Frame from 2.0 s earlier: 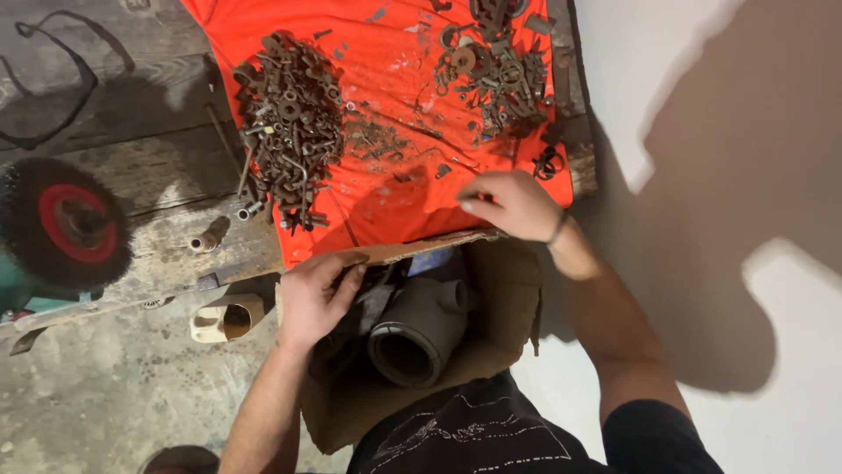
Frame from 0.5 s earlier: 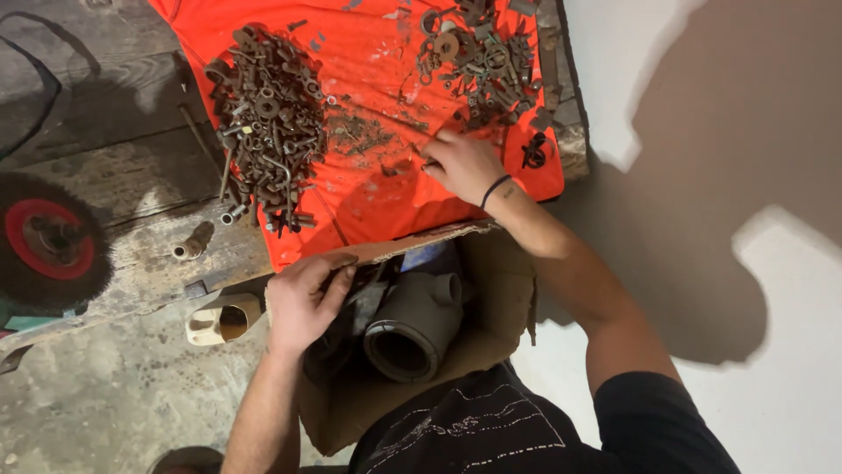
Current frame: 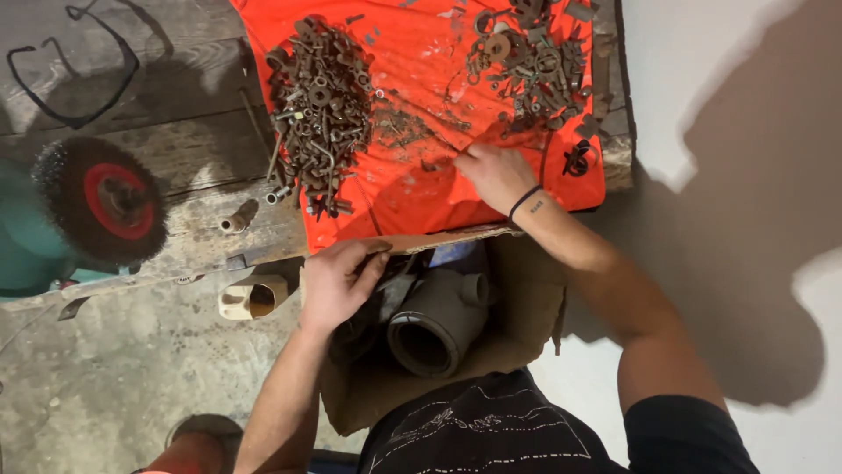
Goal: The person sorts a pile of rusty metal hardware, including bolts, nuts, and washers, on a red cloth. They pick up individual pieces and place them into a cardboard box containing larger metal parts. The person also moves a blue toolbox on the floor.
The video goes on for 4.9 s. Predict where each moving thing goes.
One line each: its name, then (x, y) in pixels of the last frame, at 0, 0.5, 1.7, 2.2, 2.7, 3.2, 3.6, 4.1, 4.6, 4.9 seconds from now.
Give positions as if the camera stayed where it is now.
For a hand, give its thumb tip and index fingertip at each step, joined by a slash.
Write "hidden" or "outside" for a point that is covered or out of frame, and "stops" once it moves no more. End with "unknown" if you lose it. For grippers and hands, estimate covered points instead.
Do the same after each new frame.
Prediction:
cardboard box with parts: (432, 324) (435, 322) (453, 316) stops
small notched metal plate: (587, 126) (587, 126) (587, 126) (587, 126) (584, 134) (544, 171) (549, 177) (538, 223) (547, 230) (544, 230)
right hand: (468, 172)/(459, 163) (513, 242)/(514, 233) (632, 166)/(620, 168) (550, 251)/(553, 232) (589, 148)/(599, 144) (559, 178)/(563, 170) (568, 184)/(568, 185) (559, 203)/(558, 214) stops

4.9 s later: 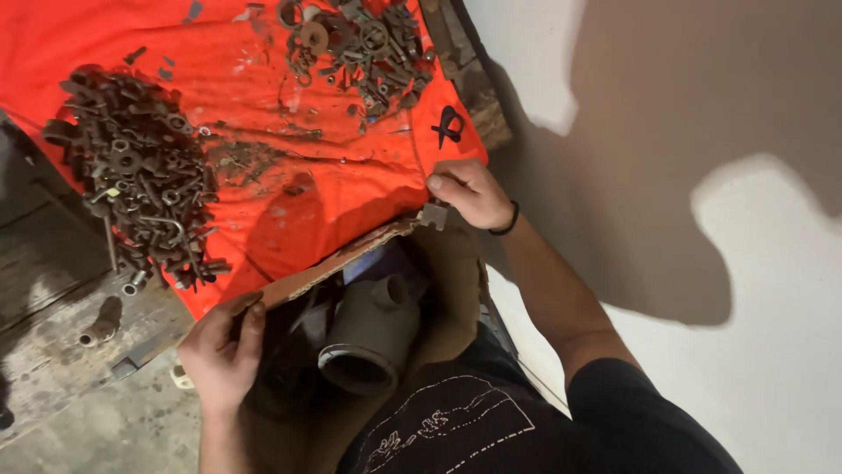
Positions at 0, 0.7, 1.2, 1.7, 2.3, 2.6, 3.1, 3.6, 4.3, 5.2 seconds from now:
cardboard box with parts: (366, 342) (365, 339) (364, 341) (351, 332) (342, 386) (299, 392) outside outside outside outside
small notched metal plate: (433, 216) (420, 150) (400, 119) (400, 119) (400, 119) hidden hidden hidden hidden hidden
left hand: (256, 304)/(250, 294) (256, 303)/(250, 294) (238, 322)/(225, 309) (256, 411)/(240, 368) outside/(223, 470) outside outside outside outside outside
right hand: (432, 180)/(443, 195) (437, 146)/(444, 162) (458, 254)/(463, 229) (468, 284)/(469, 280) (442, 339)/(455, 327) (380, 341)/(393, 330) (215, 468)/(213, 455) outside outside outside

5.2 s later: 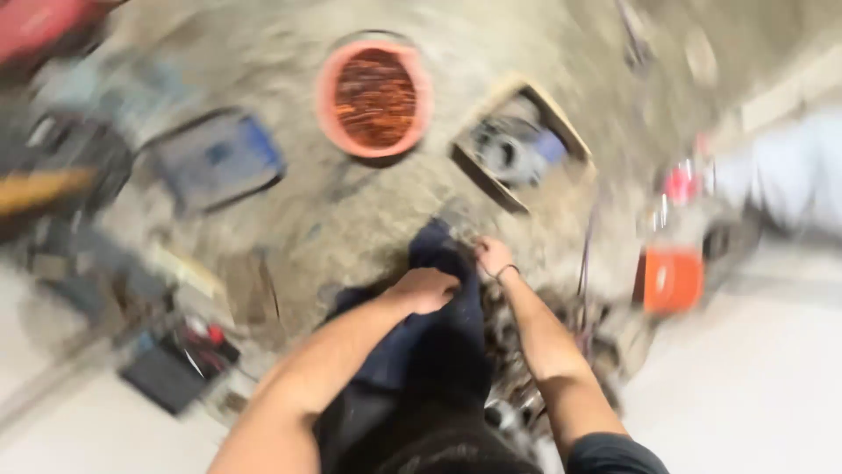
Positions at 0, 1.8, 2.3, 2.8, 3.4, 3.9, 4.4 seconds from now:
blue plastic tray: (214, 161) (214, 161) (214, 161) (231, 182) (222, 314) outside outside
left hand: (452, 297)/(459, 291) (325, 424)/(327, 405) (451, 362)/(446, 356) (451, 336)/(444, 335) (324, 346)/(342, 340) (349, 438)/(372, 417) outside
right hand: (475, 250)/(474, 242) (178, 263)/(186, 260) (322, 150)/(335, 128) (313, 130)/(323, 131) (205, 232)/(197, 224) outside outside

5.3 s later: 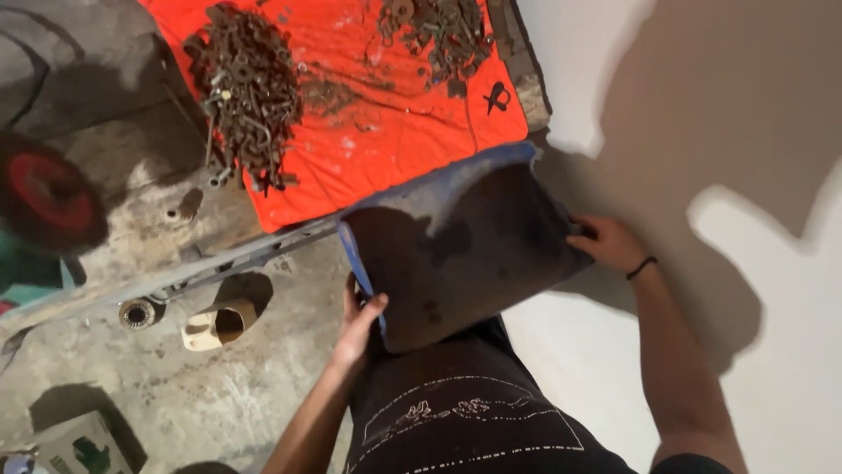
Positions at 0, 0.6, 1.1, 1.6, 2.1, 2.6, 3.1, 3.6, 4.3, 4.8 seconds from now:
blue plastic tray: (463, 248) (458, 245) (463, 240) (452, 237) (455, 241) (451, 242) stops
small pile of rusty washers and clips: (441, 33) (441, 33) (441, 33) (426, 31) (431, 66) (439, 88) (442, 147) (446, 146) (439, 132) (443, 178)
right hand: (569, 238)/(571, 218) (555, 243)/(563, 219) (513, 124)/(523, 86) (420, 77)/(429, 17) (451, 127)/(428, 110) (432, 137)/(432, 83) (457, 194)/(448, 180) (436, 144)/(436, 97) (413, 122)/(409, 73) (435, 178)/(430, 170)

